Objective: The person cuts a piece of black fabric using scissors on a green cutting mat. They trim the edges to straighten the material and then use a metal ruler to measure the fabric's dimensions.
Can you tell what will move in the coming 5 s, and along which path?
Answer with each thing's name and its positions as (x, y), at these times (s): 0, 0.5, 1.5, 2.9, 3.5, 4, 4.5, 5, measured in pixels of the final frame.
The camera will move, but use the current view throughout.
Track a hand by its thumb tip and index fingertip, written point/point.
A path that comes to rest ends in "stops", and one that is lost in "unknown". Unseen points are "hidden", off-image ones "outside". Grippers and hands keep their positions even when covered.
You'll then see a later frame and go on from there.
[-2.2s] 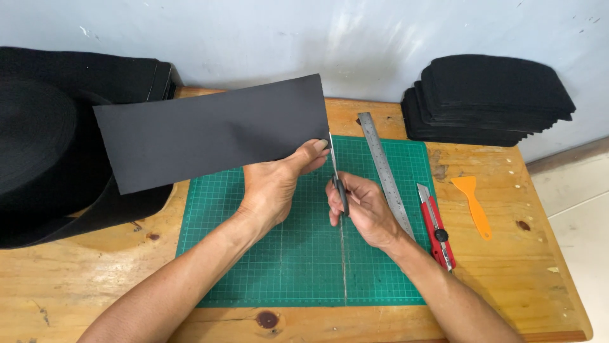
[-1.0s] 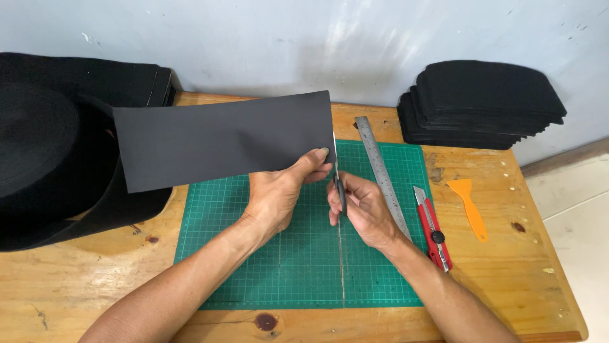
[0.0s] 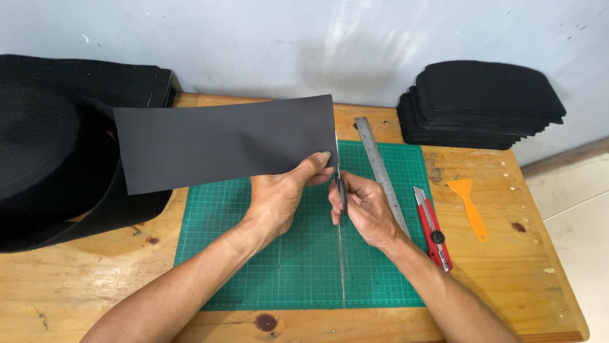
black rectangular fabric piece: (229, 142) (235, 144) (212, 143) (262, 170) (284, 192) (262, 207) (232, 195) (248, 197)
black-handled scissors: (340, 177) (343, 176) (334, 182) (361, 156) (348, 166) (347, 171) (357, 168) (338, 185)
left hand: (327, 157)/(323, 156) (331, 162)/(327, 159) (317, 145)/(312, 143) (342, 178)/(335, 183) (323, 172)/(311, 127) (308, 180)/(300, 170) (275, 165)/(276, 153) (294, 166)/(290, 153)
right hand: (328, 190)/(334, 207) (331, 186)/(335, 203) (327, 195)/(330, 211) (344, 172)/(360, 160) (337, 185)/(348, 169) (335, 192)/(343, 175) (356, 189)/(373, 185) (330, 203)/(343, 212)

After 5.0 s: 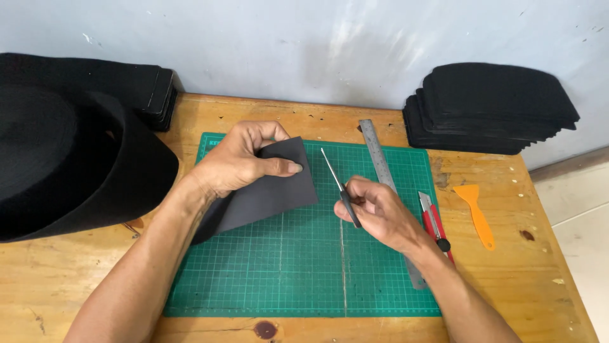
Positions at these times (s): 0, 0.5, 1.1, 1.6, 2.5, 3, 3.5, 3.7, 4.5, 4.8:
black rectangular fabric piece: (249, 200) (259, 199) (256, 203) (257, 203) (262, 210) (262, 210) (263, 211) (264, 211) (251, 238) (251, 238)
black-handled scissors: (342, 189) (335, 193) (331, 198) (333, 198) (334, 197) (335, 196) (334, 196) (332, 194) (334, 182) (330, 184)
left hand: (296, 169)/(293, 155) (308, 164)/(301, 153) (307, 167)/(300, 158) (305, 159)/(301, 161) (308, 166)/(305, 169) (305, 161)/(303, 168) (311, 164)/(310, 173) (310, 164)/(309, 172) (329, 181)/(320, 169) (300, 137)/(298, 146)
right hand: (334, 208)/(347, 217) (331, 207)/(335, 221) (324, 212)/(331, 225) (327, 212)/(331, 227) (324, 218)/(335, 229) (329, 215)/(335, 227) (326, 217)/(335, 227) (328, 211)/(338, 229) (333, 204)/(356, 189) (329, 209)/(354, 189)

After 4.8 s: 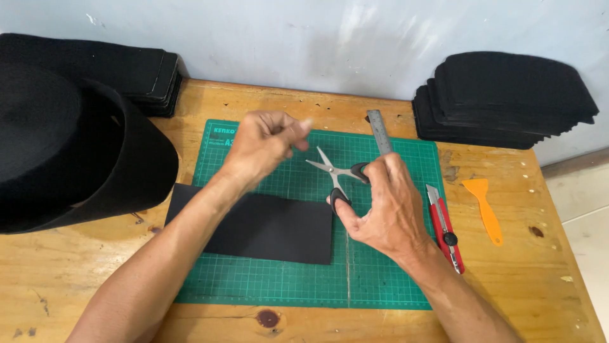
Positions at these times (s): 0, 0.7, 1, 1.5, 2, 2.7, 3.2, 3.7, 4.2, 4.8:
black rectangular fabric piece: (257, 227) (255, 239) (281, 219) (282, 222) (282, 231) (289, 204) (288, 202) (289, 204) (305, 208) (289, 180)
black-handled scissors: (339, 175) (437, 125) (374, 157) (368, 155) (362, 159) (353, 176) (350, 180) (354, 179) (393, 147) (397, 160)
left hand: (311, 126)/(308, 136) (286, 230)/(294, 205) (324, 192)/(296, 188) (324, 196)/(321, 185) (340, 192)/(326, 180) (326, 149)/(317, 148) (323, 145)/(315, 130) (325, 144)/(319, 130) (321, 194)/(318, 174) (279, 166)/(286, 150)
right hand: (337, 200)/(364, 181) (411, 138)/(426, 129) (359, 180)/(376, 156) (356, 174)/(375, 155) (349, 182)/(369, 161) (345, 193)/(348, 200) (343, 195)/(346, 205) (346, 193)/(345, 200) (375, 165)/(394, 150) (399, 183)/(421, 154)

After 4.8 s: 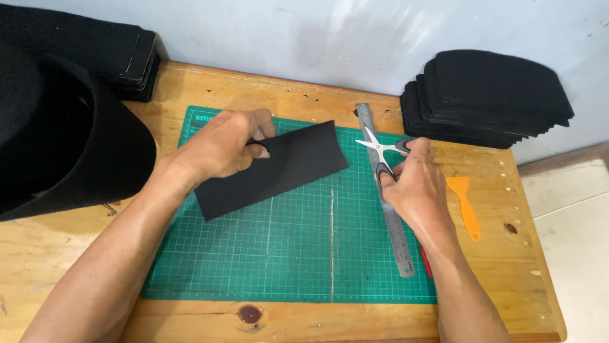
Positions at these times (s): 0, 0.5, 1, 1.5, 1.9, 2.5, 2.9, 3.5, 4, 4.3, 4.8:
black rectangular fabric piece: (274, 170) (279, 173) (298, 182) stops
black-handled scissors: (383, 152) (383, 152) (403, 136) (363, 151) (376, 148) (403, 134) (363, 155) (357, 159) (368, 156) (415, 155) (416, 168)
metal ruler: (385, 195) (382, 187) (388, 165) (352, 181) (353, 170) (302, 163) (281, 184) (279, 186) (291, 185) (295, 183) (297, 184)
left hand: (264, 155)/(271, 138) (269, 153)/(281, 143) (291, 153)/(294, 110) (297, 128)/(293, 117) (344, 203)/(339, 183) (267, 164)/(278, 158) (239, 182)/(249, 178) (225, 186)/(236, 174) (247, 182)/(244, 177) (247, 180)/(246, 178) (246, 182)/(249, 181)
right hand: (385, 175)/(408, 147) (381, 177)/(407, 149) (388, 161)/(418, 128) (344, 176)/(366, 146) (352, 159)/(373, 149) (386, 154)/(410, 131) (367, 179)/(379, 146) (366, 182)/(371, 149) (374, 176)/(380, 151) (414, 173)/(440, 158) (420, 181)/(422, 172)

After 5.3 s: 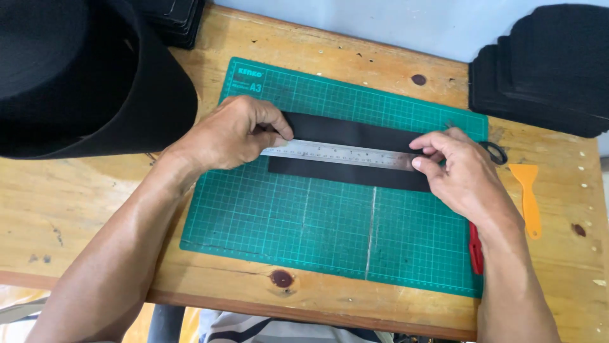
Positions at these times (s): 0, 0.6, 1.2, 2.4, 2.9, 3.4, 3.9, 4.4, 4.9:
metal ruler: (336, 154) (334, 159) (330, 162) (329, 162) (329, 164) (328, 165) (328, 165) stops
left hand: (279, 139)/(290, 140) (262, 148)/(289, 147) (262, 156)/(286, 151) (264, 146)/(282, 144) (266, 158)/(279, 150) (265, 156)/(279, 149) (270, 160)/(280, 154) (265, 163)/(277, 157) (253, 169)/(275, 151)
right hand: (420, 162)/(412, 148) (417, 166)/(414, 167) (416, 168)/(413, 167) (416, 168)/(413, 170) (414, 170)/(411, 169) (414, 171)/(411, 169) (417, 172)/(416, 173) (411, 178)/(413, 179) (409, 185)/(411, 179)

